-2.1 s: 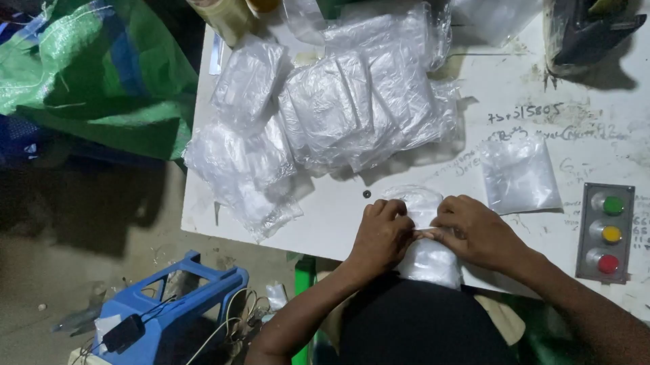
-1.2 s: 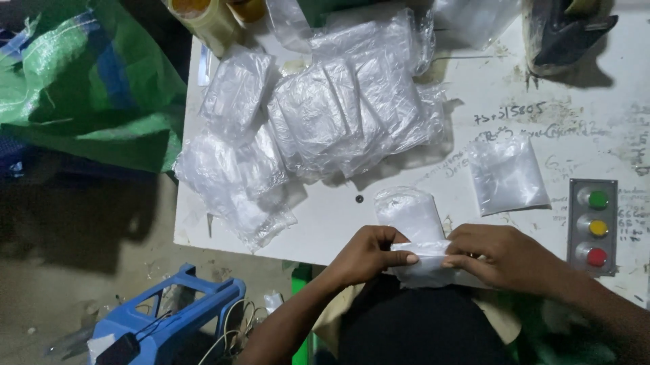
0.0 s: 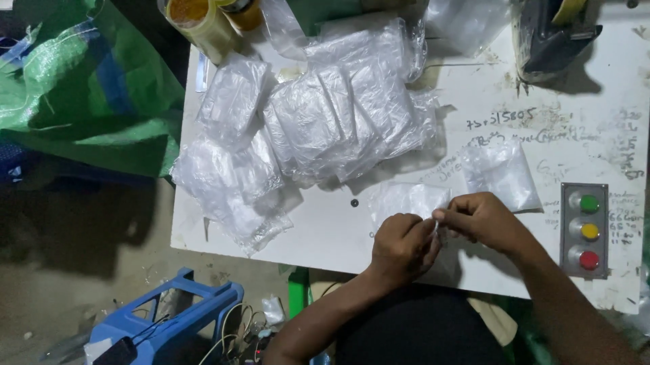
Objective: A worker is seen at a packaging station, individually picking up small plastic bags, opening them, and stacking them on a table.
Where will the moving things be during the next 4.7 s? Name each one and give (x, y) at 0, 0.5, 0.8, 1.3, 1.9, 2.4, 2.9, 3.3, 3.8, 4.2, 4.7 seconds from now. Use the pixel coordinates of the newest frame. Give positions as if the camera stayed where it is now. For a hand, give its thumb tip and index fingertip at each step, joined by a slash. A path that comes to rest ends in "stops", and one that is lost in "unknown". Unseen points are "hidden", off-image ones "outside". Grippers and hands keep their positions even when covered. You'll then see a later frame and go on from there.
small clear plastic packet: (411, 205) (507, 182) (513, 182) (513, 182) (513, 182) (513, 182) (513, 182) hidden hidden hidden hidden
small clear plastic packet: (399, 214) (399, 214) (423, 244) (418, 253) (378, 219) (388, 205) (432, 217) (523, 179) stops
small clear plastic packet: (307, 117) (307, 117) (307, 117) (307, 117) (307, 117) (307, 117) (307, 117) (307, 117) (402, 203) (402, 238) (405, 253)
left hand: (432, 228)/(434, 223) (403, 210)/(404, 200) (416, 216)/(414, 215) (411, 230)/(406, 211) (372, 230)/(373, 218) (398, 226)/(400, 216) (422, 224)/(424, 223) (348, 185)/(355, 163) (371, 209)/(376, 209) (384, 213)/(384, 207) (395, 230)/(386, 218)
right hand: (434, 214)/(447, 229) (518, 193)/(544, 174) (432, 224)/(430, 214) (426, 230)/(435, 230) (633, 16)/(608, 23) (557, 90)/(553, 96) (426, 237)/(432, 192) (516, 185)/(555, 167) (425, 236)/(435, 177) (436, 233)/(434, 225) (404, 229)/(400, 211)

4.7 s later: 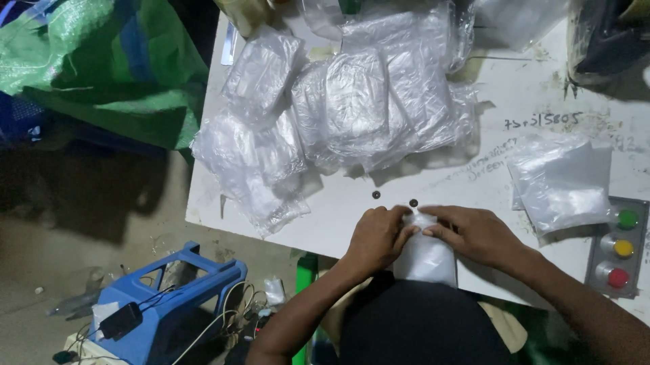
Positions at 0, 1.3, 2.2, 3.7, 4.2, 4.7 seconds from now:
small clear plastic packet: (426, 250) (399, 215) (511, 223) hidden hidden hidden
small clear plastic packet: (356, 97) (356, 97) (356, 97) (356, 97) (356, 97) (432, 243)
left hand: (416, 226)/(407, 212) (397, 227)/(395, 219) (470, 204)/(492, 186) (390, 178)/(391, 166) (335, 145)/(339, 143) (419, 197)/(426, 208)
right hand: (426, 226)/(423, 207) outside (519, 221)/(521, 206) unknown

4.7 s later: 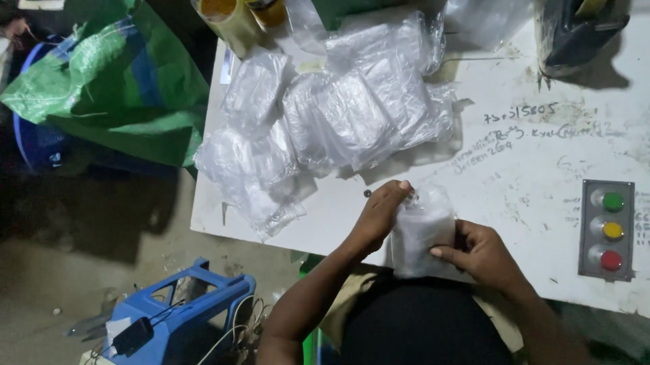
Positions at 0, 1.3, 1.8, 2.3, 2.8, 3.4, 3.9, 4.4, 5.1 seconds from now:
small clear plastic packet: (424, 231) (435, 255) (401, 203) (417, 183) (435, 219) (491, 166) (521, 128) stops
small clear plastic packet: (355, 114) (355, 114) (355, 114) (355, 114) (355, 114) (355, 114) (434, 217) (430, 238) (425, 252)
left hand: (404, 183)/(412, 195) (428, 237)/(422, 234) (394, 215)/(389, 210) (431, 208)/(426, 204) (433, 205)/(433, 204) (361, 170)/(370, 150) (402, 191)/(407, 198) (418, 216)/(417, 203) (417, 237)/(416, 222)
right hand: (431, 248)/(432, 236) (454, 234)/(457, 236) outside/(600, 17) (520, 133)/(515, 141) (452, 218)/(452, 201) (505, 192)/(520, 178) (449, 237)/(454, 216) (435, 217)/(433, 203) (441, 239)/(443, 245)

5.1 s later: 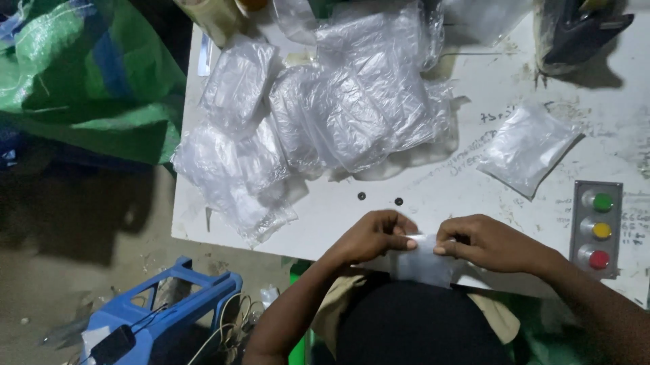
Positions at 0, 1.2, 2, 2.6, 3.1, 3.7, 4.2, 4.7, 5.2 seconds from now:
small clear plastic packet: (424, 259) (404, 200) (528, 181) (538, 178) stops
small clear plastic packet: (352, 124) (352, 124) (352, 124) (415, 234) (417, 255) (411, 239) (389, 218) (415, 208) (416, 191)
left hand: (415, 243)/(413, 227) (425, 220)/(424, 219) (359, 180)/(364, 171) (393, 205)/(390, 193) (406, 230)/(400, 218) (392, 230)/(387, 232) (388, 225)/(383, 223) (414, 219)/(409, 216) (431, 216)/(430, 218)
right hand: (439, 245)/(441, 249) (428, 211)/(437, 221) (509, 191)/(514, 175) (432, 230)/(434, 221) (418, 226)/(420, 220) (523, 138)/(511, 137) outside (616, 42)/(615, 44) (467, 184)/(467, 187)

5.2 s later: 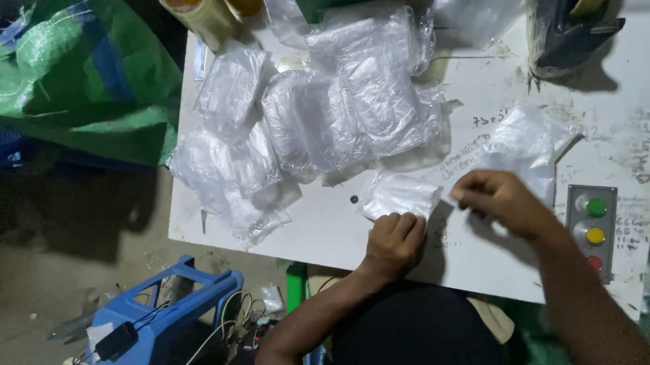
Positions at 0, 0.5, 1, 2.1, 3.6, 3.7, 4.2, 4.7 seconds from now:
small clear plastic packet: (402, 198) (452, 224) (513, 195) stops
small clear plastic packet: (384, 106) (384, 106) (450, 181) (411, 261) (392, 211) (392, 208) (417, 224) (588, 159)
left hand: (419, 222)/(420, 223) (411, 207)/(419, 200) (408, 189)/(414, 182) (408, 244)/(397, 235) (402, 229)/(396, 219) (404, 228)/(400, 219) (412, 228)/(410, 227) (366, 145)/(369, 139)
right hand: (457, 189)/(457, 192) (454, 222)/(461, 206) (453, 215)/(479, 174) (416, 241)/(425, 240) (590, 65)/(588, 74) (577, 95)/(573, 97) (416, 237)/(420, 203) (518, 184)/(563, 164)

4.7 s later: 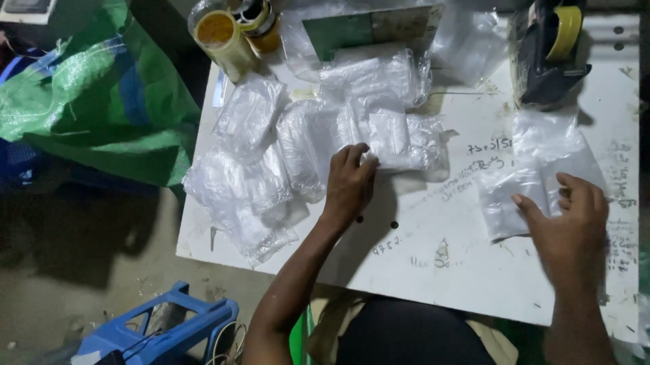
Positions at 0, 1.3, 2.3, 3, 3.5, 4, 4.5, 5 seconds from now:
small clear plastic packet: (382, 132) (413, 282) (385, 230) (412, 226) (526, 185) (518, 188) stops
small clear plastic packet: (333, 137) (333, 137) (333, 137) (333, 137) (333, 137) (408, 249) (405, 253) (413, 272)
left hand: (373, 165)/(375, 160) (402, 255)/(393, 252) (383, 245)/(380, 244) (419, 242)/(417, 244) (314, 191)/(325, 174) (387, 222)/(395, 220) (392, 241)/(385, 226) (398, 249)/(397, 238)
right hand: (512, 201)/(551, 184) (418, 260)/(419, 252) (584, 55)/(585, 65) (422, 238)/(430, 229) (530, 200)/(567, 174) (427, 258)/(427, 241) (410, 247)/(408, 229) (416, 247)/(413, 237)

